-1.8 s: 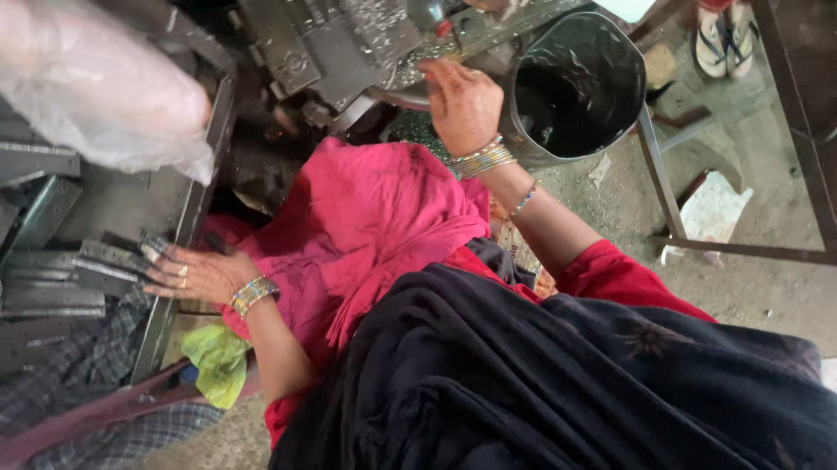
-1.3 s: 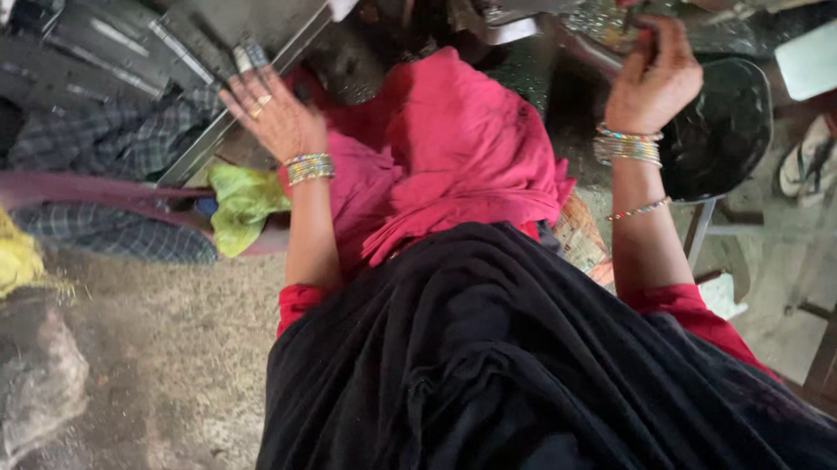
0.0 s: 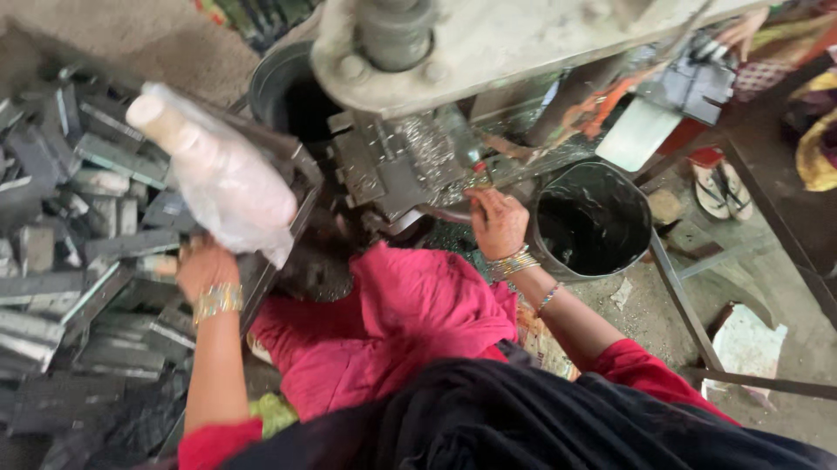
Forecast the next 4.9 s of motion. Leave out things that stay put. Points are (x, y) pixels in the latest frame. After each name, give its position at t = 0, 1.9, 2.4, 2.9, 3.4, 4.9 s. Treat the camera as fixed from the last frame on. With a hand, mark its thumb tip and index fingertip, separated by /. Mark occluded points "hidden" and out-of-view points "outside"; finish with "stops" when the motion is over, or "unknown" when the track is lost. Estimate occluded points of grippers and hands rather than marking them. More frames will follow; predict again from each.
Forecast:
bent metal lever handle: (447, 214) hidden (437, 227) (437, 227) (431, 217) (448, 254)
steel hinge: hidden hidden (364, 285) (364, 312) (385, 257) (371, 169)
right hand: (474, 202)/(468, 193) (436, 225)/(437, 199) (390, 334)/(383, 277) (381, 317)/(374, 300) (451, 216)/(455, 199) (459, 270)/(472, 262)

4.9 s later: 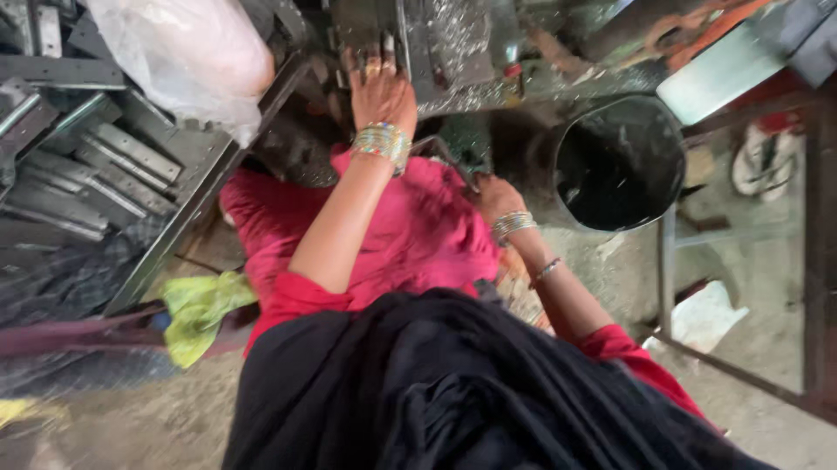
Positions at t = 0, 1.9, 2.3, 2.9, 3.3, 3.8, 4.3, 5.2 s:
bent metal lever handle: (455, 163) (455, 162) (460, 134) (465, 135) (454, 123) (458, 149) (456, 141) (459, 148)
steel hinge: (390, 37) hidden hidden (401, 51) (389, 63) (391, 36) (390, 13) (393, 6)
right hand: (463, 186)/(478, 180) (464, 192)/(474, 182) (473, 116)/(486, 106) (480, 109)/(493, 110) (466, 103)/(483, 99) (467, 172)/(486, 161) stops

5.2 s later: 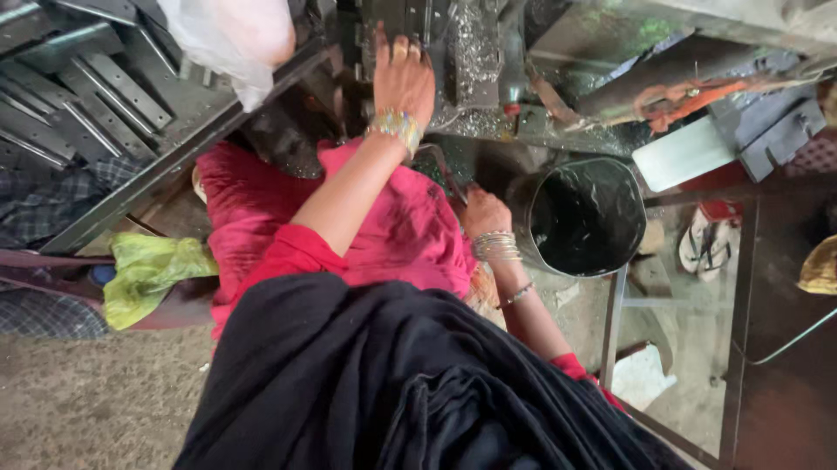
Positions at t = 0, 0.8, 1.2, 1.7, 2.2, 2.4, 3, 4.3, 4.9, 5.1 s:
bent metal lever handle: (447, 172) (456, 131) (470, 126) (467, 128) (473, 137) (474, 138) (474, 154) (466, 152) (472, 140) (474, 138)
steel hinge: (416, 29) (86, 176) (67, 153) hidden hidden hidden hidden hidden hidden hidden
left hand: (424, 63)/(416, 64) (102, 182)/(70, 164) (119, 162)/(68, 138) (119, 159)/(76, 135) (117, 156)/(82, 137) (117, 156)/(82, 140) (122, 165)/(81, 145) (96, 155)/(51, 132) unknown
right hand: (452, 193)/(468, 189) (489, 121)/(497, 117) (500, 114)/(511, 117) (505, 126)/(510, 127) (505, 131)/(510, 130) (508, 132)/(514, 135) (502, 154)/(507, 154) (490, 151)/(498, 153) (506, 144)/(513, 148) (510, 144)/(517, 149)

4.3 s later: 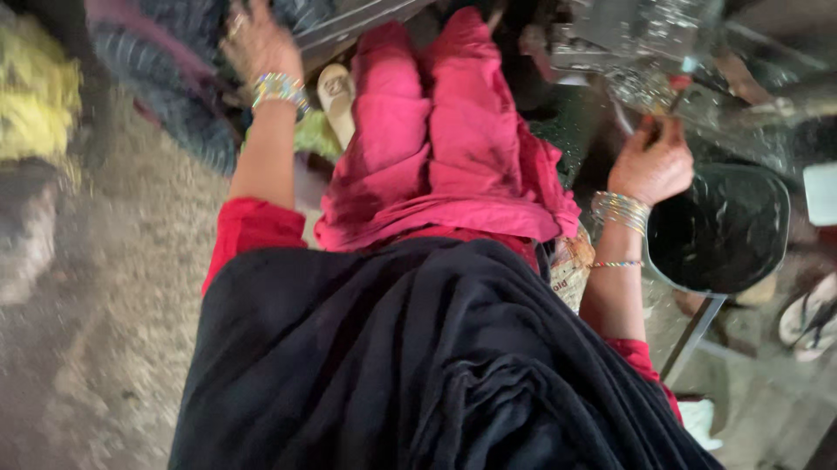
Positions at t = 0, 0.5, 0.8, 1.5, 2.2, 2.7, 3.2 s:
bent metal lever handle: (619, 115) (627, 105) (632, 103) (628, 108) (609, 110) stops
right hand: (648, 120)/(656, 125) (668, 117)/(675, 124) (674, 117)/(679, 125) (659, 116)/(667, 122) (630, 130)/(639, 127) (623, 137)/(634, 134) (619, 133)/(634, 128)

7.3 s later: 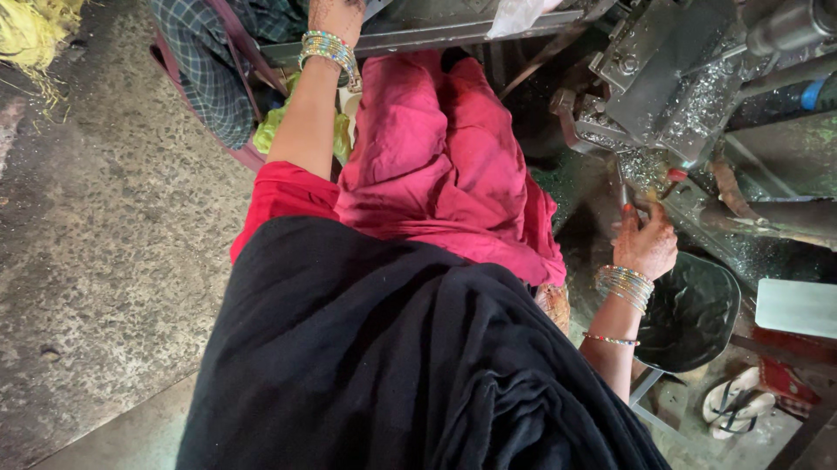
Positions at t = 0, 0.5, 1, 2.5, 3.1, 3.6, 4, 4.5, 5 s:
bent metal lever handle: (617, 179) (617, 183) (615, 186) (620, 179) (619, 193) (576, 210) (585, 204) (574, 210) (572, 212)
steel hinge: hidden hidden hidden (455, 18) (640, 107) (635, 100) (641, 91) (646, 81) (656, 57)
right hand: (629, 206)/(635, 207) (628, 207)/(634, 206) (625, 208)/(631, 203) (626, 199)/(640, 200) (623, 214)/(631, 210) (564, 233)/(577, 243) (583, 225)/(598, 233) (569, 228)/(586, 236) (561, 237)/(574, 246)

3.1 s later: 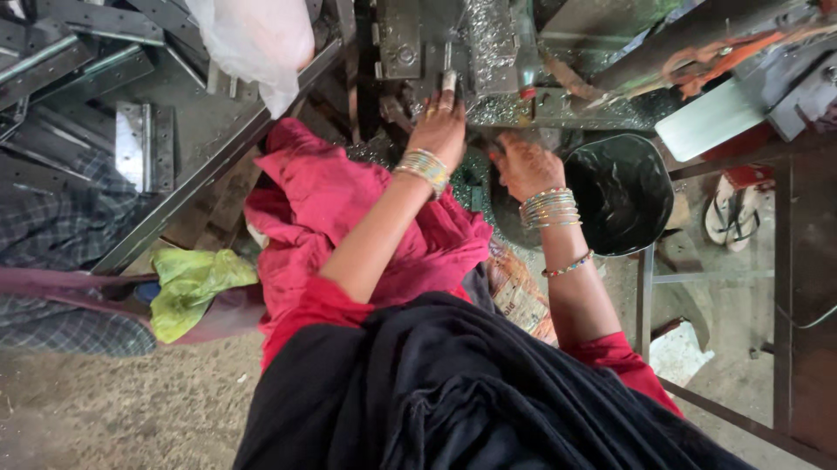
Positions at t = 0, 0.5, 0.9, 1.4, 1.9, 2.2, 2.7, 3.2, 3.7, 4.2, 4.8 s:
bent metal lever handle: (481, 141) (468, 170) (469, 164) (464, 174) (465, 176) (465, 137) (490, 150) (464, 130) (463, 160) (470, 158) (469, 170)
steel hinge: (447, 59) (439, 56) (439, 45) (438, 33) (427, 12) (427, 24) (463, 23) (439, 61) (435, 49) (437, 45) (439, 38)
left hand: (455, 128)/(456, 101) (441, 97)/(432, 86) (448, 83)/(431, 77) (439, 70)/(432, 66) (427, 29)/(422, 21) (439, 77)/(424, 52) (476, 55)/(468, 38) (431, 109)/(429, 105) (433, 90)/(424, 78) (444, 92)/(431, 83) (445, 68)/(434, 58)
right hand: (497, 157)/(501, 147) (473, 196)/(491, 195) (479, 183)/(496, 178) (471, 192)/(490, 187) (471, 203)/(489, 201) (485, 150)/(504, 141) (505, 117)/(515, 116) (484, 131)/(503, 122) (477, 190)/(491, 186) (478, 181)/(500, 177) (474, 188)/(495, 190)

